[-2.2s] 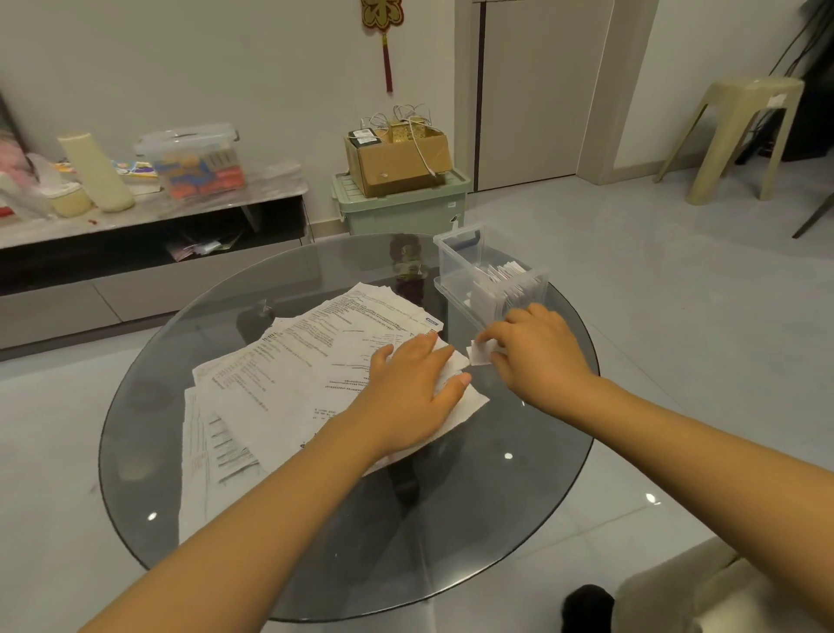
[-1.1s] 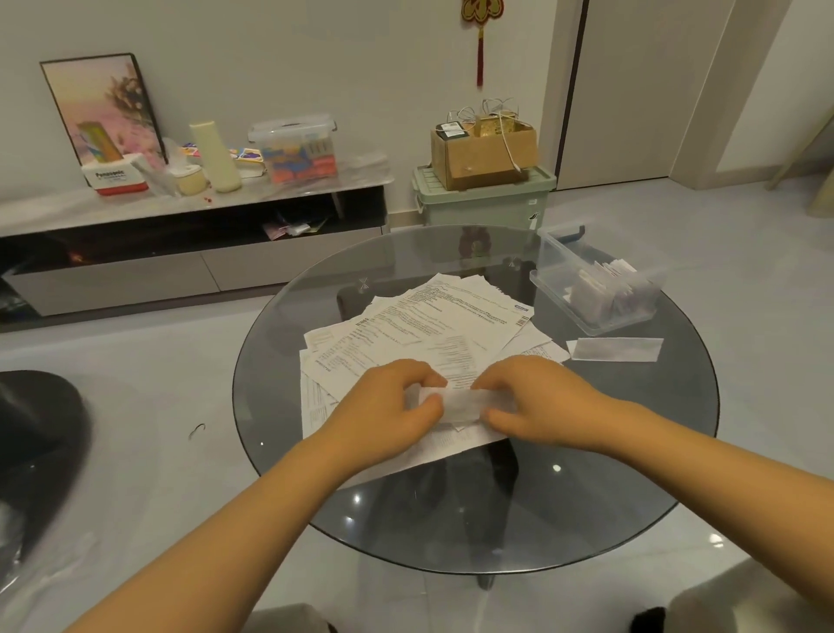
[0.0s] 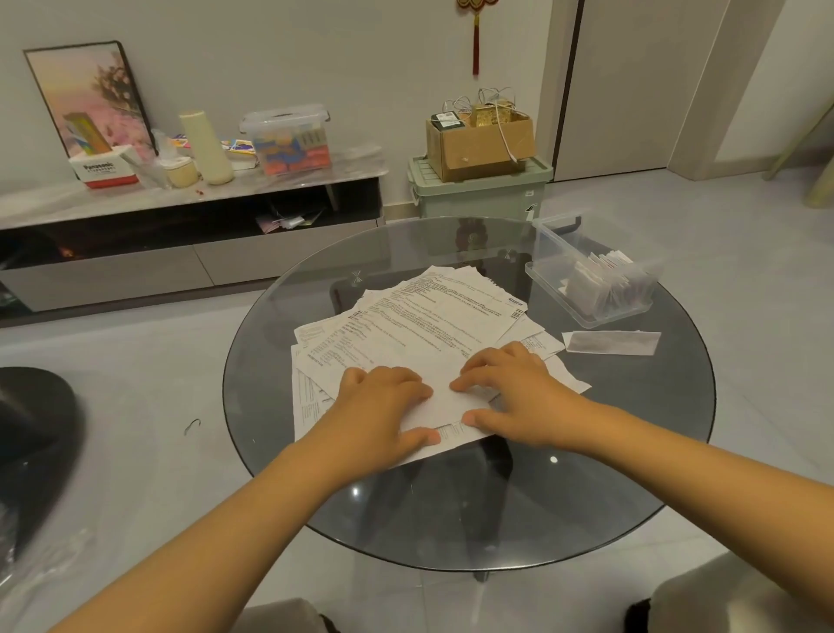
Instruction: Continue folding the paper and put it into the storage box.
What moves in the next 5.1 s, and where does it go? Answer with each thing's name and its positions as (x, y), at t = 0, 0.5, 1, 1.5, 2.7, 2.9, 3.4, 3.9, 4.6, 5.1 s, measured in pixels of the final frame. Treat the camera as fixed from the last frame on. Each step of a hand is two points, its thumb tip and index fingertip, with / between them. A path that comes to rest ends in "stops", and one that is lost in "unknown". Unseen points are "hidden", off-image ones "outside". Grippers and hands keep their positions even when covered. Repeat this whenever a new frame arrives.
folded white paper strip: (612, 342) (612, 342) (612, 342) (612, 342) (612, 342) (612, 342) (599, 324) (616, 312) (596, 291) (556, 301)
small white paper slip: (440, 394) (431, 394) (439, 398) (445, 393) (492, 353) (529, 353) (617, 347) (607, 336) (560, 318) (543, 293)
left hand: (443, 422)/(439, 376) (444, 394)/(433, 391) (429, 403)/(428, 370) (434, 389)/(426, 388) (476, 350)/(476, 349) (513, 348)/(514, 348) (589, 335)/(579, 325) (592, 337)/(589, 327) (572, 325)/(584, 291) (555, 308)/(543, 296)
right hand: (457, 408)/(442, 377) (449, 384)/(448, 390) (451, 399)/(443, 373) (456, 392)/(461, 383) (485, 347)/(486, 338) (524, 349)/(529, 352) (622, 341)/(621, 339) (618, 331)/(616, 326) (566, 313)/(562, 303) (567, 282)/(546, 268)

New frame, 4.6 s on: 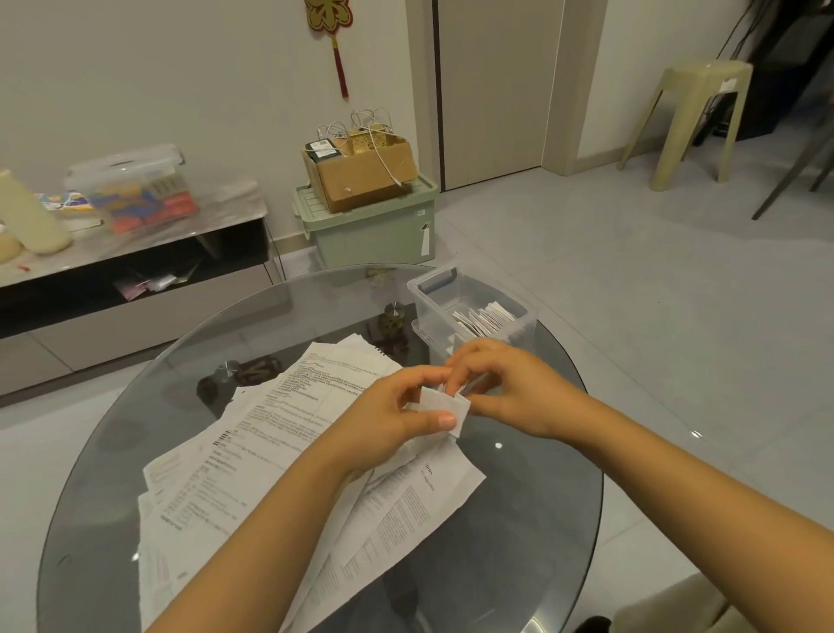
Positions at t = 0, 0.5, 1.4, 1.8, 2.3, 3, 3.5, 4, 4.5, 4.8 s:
folded white paper strip: (469, 385) (432, 403) (482, 317) (515, 282) (504, 311) hidden hidden hidden hidden hidden
small white paper slip: (443, 410) (421, 384) (480, 304) (517, 279) (503, 309) hidden hidden hidden hidden hidden
large printed paper sheet: (280, 444) (280, 444) (280, 444) (280, 444) (280, 444) (280, 444) (280, 444) (280, 444) (312, 457) (305, 469)
left hand: (456, 415)/(462, 374) (436, 398)/(424, 382) (474, 300)/(473, 290) (496, 311)/(506, 319) (484, 309)/(503, 307) (490, 295)/(510, 286) (387, 394)/(402, 374) (362, 508)/(329, 440) (362, 530)/(355, 495) (313, 589)/(335, 550)
right hand: (449, 402)/(442, 395) (442, 373)/(420, 357) (485, 305)/(481, 294) (532, 284)/(525, 274) (519, 293)/(518, 291) (544, 292)/(521, 286) (443, 372)/(423, 367) (407, 472)/(387, 444) (364, 506)/(356, 493) (384, 482)/(371, 478)

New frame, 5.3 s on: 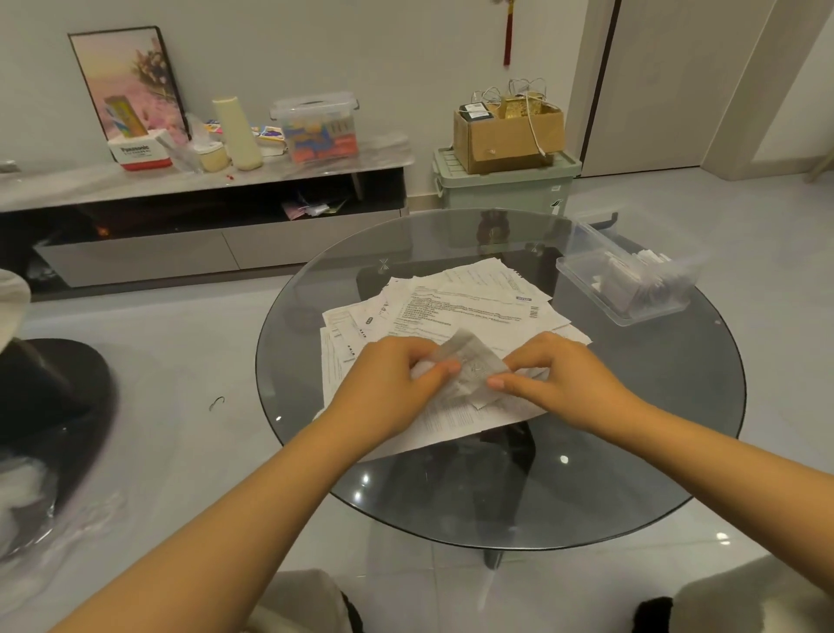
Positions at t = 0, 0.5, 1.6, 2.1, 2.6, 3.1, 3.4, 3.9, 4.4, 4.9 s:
large printed paper sheet: (459, 350) (465, 328) (483, 351) (496, 370) (481, 368) (481, 374) (483, 387) (490, 421) (486, 396) (471, 377)
left hand: (459, 357)/(445, 384) (441, 360)/(421, 306) (475, 397)/(475, 352) (465, 347)/(443, 373) (478, 386)/(455, 319) (441, 391)/(452, 340) (442, 374)/(455, 353) (491, 440)/(501, 399) (518, 469)/(513, 399) (479, 385)/(466, 336)
right hand: (485, 376)/(488, 381) (530, 333)/(523, 339) (512, 395)/(499, 358) (526, 355)/(541, 357) (492, 384)/(515, 324) (518, 385)/(512, 335) (520, 421)/(518, 362) (541, 470)/(513, 438) (523, 406)/(518, 404) (471, 384)/(478, 348)

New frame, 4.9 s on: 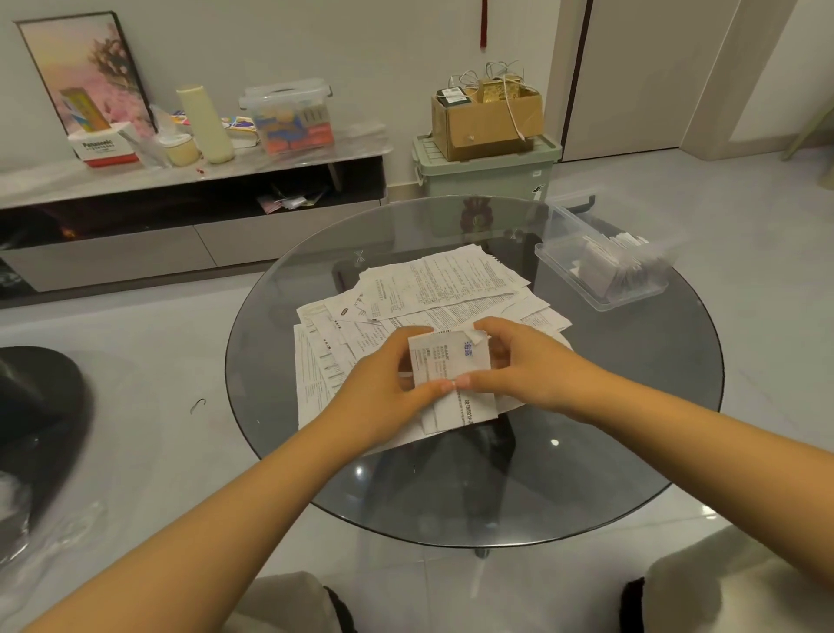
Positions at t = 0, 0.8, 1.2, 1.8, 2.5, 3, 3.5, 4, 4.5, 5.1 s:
large printed paper sheet: (451, 369) (450, 384) (453, 379) (442, 381) (499, 295) (603, 198) (663, 203) (639, 228) (651, 242) hidden
left hand: (455, 378)/(441, 328) (458, 413)/(454, 378) (440, 369)/(446, 349) (450, 381)/(445, 358) (472, 287)/(476, 292) (567, 186)/(576, 182) (645, 227)/(649, 245) (634, 230)/(637, 250) (647, 217)/(658, 227) (644, 228)/(658, 247)
right hand: (447, 378)/(455, 340) (462, 406)/(450, 381) (460, 370)/(463, 361) (445, 390)/(448, 371) (512, 277)/(505, 282) (624, 193)/(615, 200) (681, 205)/(673, 203) (664, 216)/(651, 213) (674, 230)/(658, 231) (681, 229)/(669, 222)

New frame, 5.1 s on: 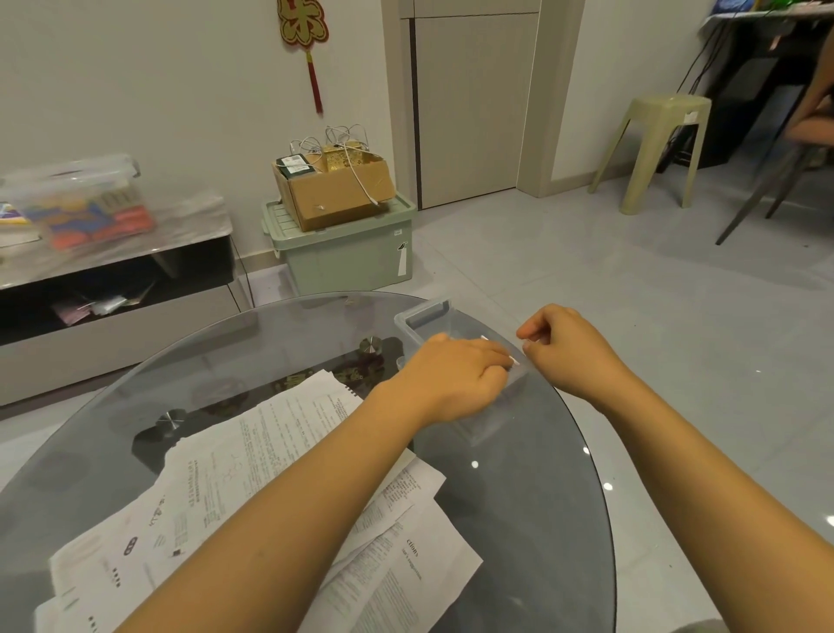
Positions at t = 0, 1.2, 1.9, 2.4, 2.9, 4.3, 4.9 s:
small printed paper sheet: (254, 444) (280, 465) (293, 567) (290, 585) (301, 548) (309, 559) (338, 610)
left hand: (498, 362)/(517, 361) (293, 550)/(281, 498) outside/(309, 570) outside (249, 602)/(247, 563) (285, 600)/(254, 531) outside/(320, 587)
right hand: (533, 338)/(521, 331) (337, 530)/(323, 481) outside/(307, 604) outside (305, 550)/(328, 504) (324, 582)/(311, 525) outside/(304, 580)

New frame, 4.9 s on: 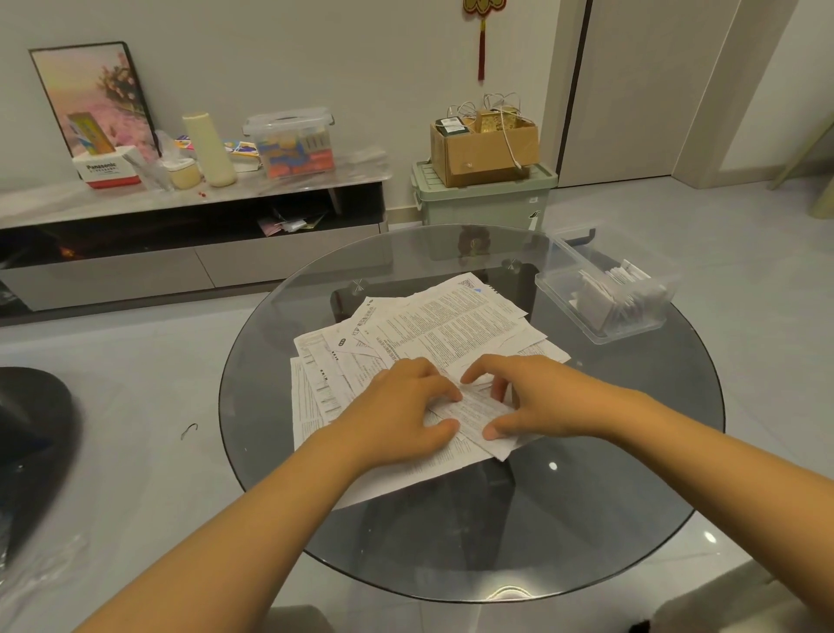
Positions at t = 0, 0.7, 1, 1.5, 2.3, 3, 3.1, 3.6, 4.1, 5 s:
small printed paper sheet: (472, 415) (471, 416) (449, 384) (444, 386) (526, 289) (671, 236) (669, 239) (644, 266) (649, 275) hidden
left hand: (460, 419)/(464, 393) (479, 416)/(467, 423) (456, 397)/(445, 377) (444, 390)/(439, 352) (516, 289)/(513, 276) (638, 246)/(641, 259) (644, 254)/(651, 260) (639, 256)/(639, 275) (643, 263)/(645, 270) (493, 344)/(471, 307)
right hand: (478, 429)/(457, 380) (478, 406)/(477, 406) (462, 348)/(452, 348) (446, 402)/(444, 357) (546, 276)/(528, 264) (694, 241)/(674, 217) (681, 247)/(666, 225) (672, 254)/(653, 247) (679, 260)/(651, 262) (524, 323)/(507, 304)

